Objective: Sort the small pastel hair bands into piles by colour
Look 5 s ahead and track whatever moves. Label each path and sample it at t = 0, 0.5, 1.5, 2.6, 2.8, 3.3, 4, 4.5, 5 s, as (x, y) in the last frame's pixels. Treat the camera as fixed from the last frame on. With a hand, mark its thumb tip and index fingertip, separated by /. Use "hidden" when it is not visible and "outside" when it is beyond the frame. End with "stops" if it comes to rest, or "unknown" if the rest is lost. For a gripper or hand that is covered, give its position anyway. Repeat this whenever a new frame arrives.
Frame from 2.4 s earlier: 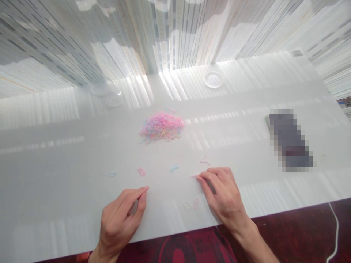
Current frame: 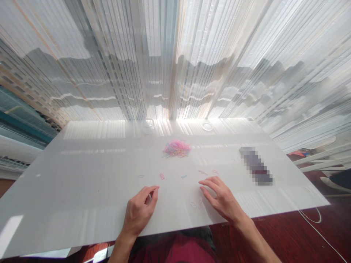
light blue hair band: (141, 177) (141, 177) (141, 177) (141, 177) (141, 177) (141, 177) (142, 175) (184, 174) (186, 175)
pale yellow-green hair band: (194, 205) (194, 206) (165, 192) (178, 198) (178, 201) (172, 198) hidden hidden hidden
pink hair band: (200, 203) (196, 204) (191, 199) (180, 200) (179, 201) (177, 200) (183, 197) stops
left hand: (155, 190)/(159, 189) (191, 205)/(193, 203) (163, 193)/(164, 192) (176, 200)/(178, 199) (176, 203)/(178, 202) (170, 199)/(171, 197) (140, 177)/(141, 177) (182, 175)/(184, 176) (185, 194)/(186, 185)
right hand: (204, 187)/(199, 184) (201, 208)/(197, 203) (197, 202)/(191, 199) (183, 203)/(180, 196) (181, 202)/(178, 202) (180, 202)/(178, 203) (196, 196)/(194, 196) (202, 192)/(199, 193) (197, 193)/(194, 193)

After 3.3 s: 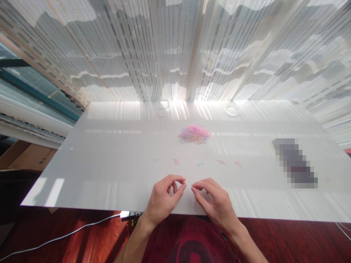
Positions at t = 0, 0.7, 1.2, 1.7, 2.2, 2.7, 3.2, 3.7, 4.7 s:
light blue hair band: (156, 159) (156, 158) (201, 162) (203, 163) hidden hidden hidden hidden hidden
pale yellow-green hair band: (186, 185) hidden hidden hidden (200, 182) (164, 162) (161, 161) (164, 161) (164, 161)
pink hair band: (192, 187) (198, 185) (198, 185) (198, 185) (198, 185) (198, 185) (198, 185) (199, 187) (203, 183)
left hand: (185, 185)/(186, 183) (154, 159)/(155, 159) (199, 162)/(200, 163) (202, 183)/(203, 173) (197, 183)/(201, 183) (161, 163)/(163, 163) (159, 163)/(161, 160) (189, 187)/(192, 183) (173, 166)/(174, 166)
right hand: (195, 190)/(193, 190) (213, 186)/(211, 186) (221, 183)/(218, 184) (215, 183)/(212, 183) (207, 184)/(203, 184) (211, 184)/(207, 185) (211, 183)/(208, 184) (203, 189)/(202, 189) (207, 187)/(204, 186)

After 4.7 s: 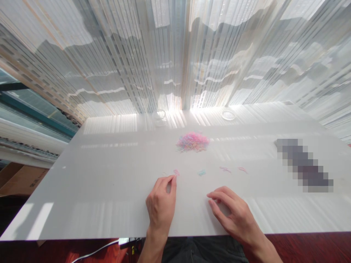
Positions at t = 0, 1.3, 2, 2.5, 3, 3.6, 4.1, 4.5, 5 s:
pink hair band: (208, 196) (219, 180) (246, 168) (245, 167) (244, 168) (238, 167) (242, 170) hidden hidden
left hand: (173, 178)/(174, 179) (204, 188)/(205, 188) unknown
right hand: (213, 201)/(208, 199) (227, 183)/(221, 180) (249, 172)/(247, 169) (246, 170)/(247, 168) (248, 170)/(247, 169) (241, 167)/(243, 169) (250, 179)/(246, 177) (235, 192)/(230, 190) (236, 191)/(231, 190)

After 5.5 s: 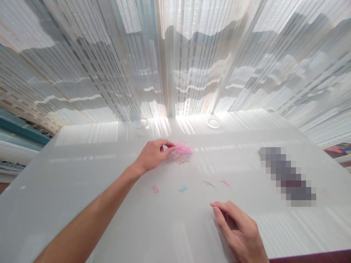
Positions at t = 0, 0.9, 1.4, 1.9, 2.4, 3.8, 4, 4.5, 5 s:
pastel pink hair band: (175, 148) (184, 212) (190, 212) (189, 210) (190, 208) (189, 209) (190, 209) (214, 189) (226, 184)
rose pink hair band: (174, 149) (182, 213) (181, 222) (184, 217) stops
left hand: (174, 148)/(174, 150) (175, 216)/(181, 216) (176, 219)/(181, 220) (181, 215)/(184, 208) (182, 213)/(186, 213) (181, 210)/(183, 213) (181, 211)/(183, 213) (180, 209)/(183, 205) (180, 210)/(183, 206)
right hand: (216, 210)/(211, 209) (191, 216)/(188, 213) (195, 214)/(192, 215) (196, 215)/(190, 214) (197, 213)/(191, 211) (195, 211)/(192, 214) (196, 211)/(194, 214) (218, 194)/(217, 196) (229, 185)/(229, 187)

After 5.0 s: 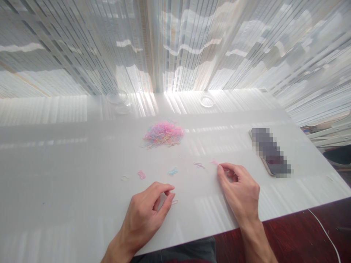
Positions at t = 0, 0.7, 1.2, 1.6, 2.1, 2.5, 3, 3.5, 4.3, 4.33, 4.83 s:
rose pink hair band: (175, 202) (175, 202) (175, 202) (171, 203) (172, 203) (167, 204) (168, 201) (169, 201) (168, 203) (167, 203) (137, 179)
left hand: (169, 195)/(173, 190) (163, 209)/(169, 202) (162, 208)/(168, 205) (160, 208)/(167, 204) (164, 203)/(169, 203) (161, 204)/(165, 206) (161, 204)/(165, 203) (162, 204)/(164, 203) (161, 207)/(163, 208) (160, 206)/(163, 207) (132, 183)/(131, 182)
right hand: (220, 166)/(220, 167) (217, 170)/(217, 168) (219, 164)/(219, 166) (227, 167)/(223, 165) (182, 205)/(177, 200) (175, 205)/(170, 201) (175, 206)/(172, 202) (177, 201)/(174, 203) (178, 201)/(175, 206) stops

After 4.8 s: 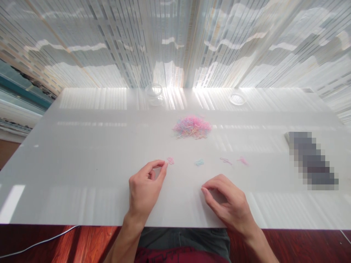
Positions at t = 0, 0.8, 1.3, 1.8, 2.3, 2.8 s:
left hand: (165, 165)/(163, 165) (165, 169)/(163, 167) (151, 167)/(154, 170) (138, 171)/(146, 169) (187, 126)/(190, 123) (187, 121)/(186, 125)
right hand: (206, 188)/(205, 192) (206, 189)/(204, 194) (213, 186)/(210, 193) (216, 177)/(214, 184) (251, 130)/(244, 133) (217, 124)/(213, 126)

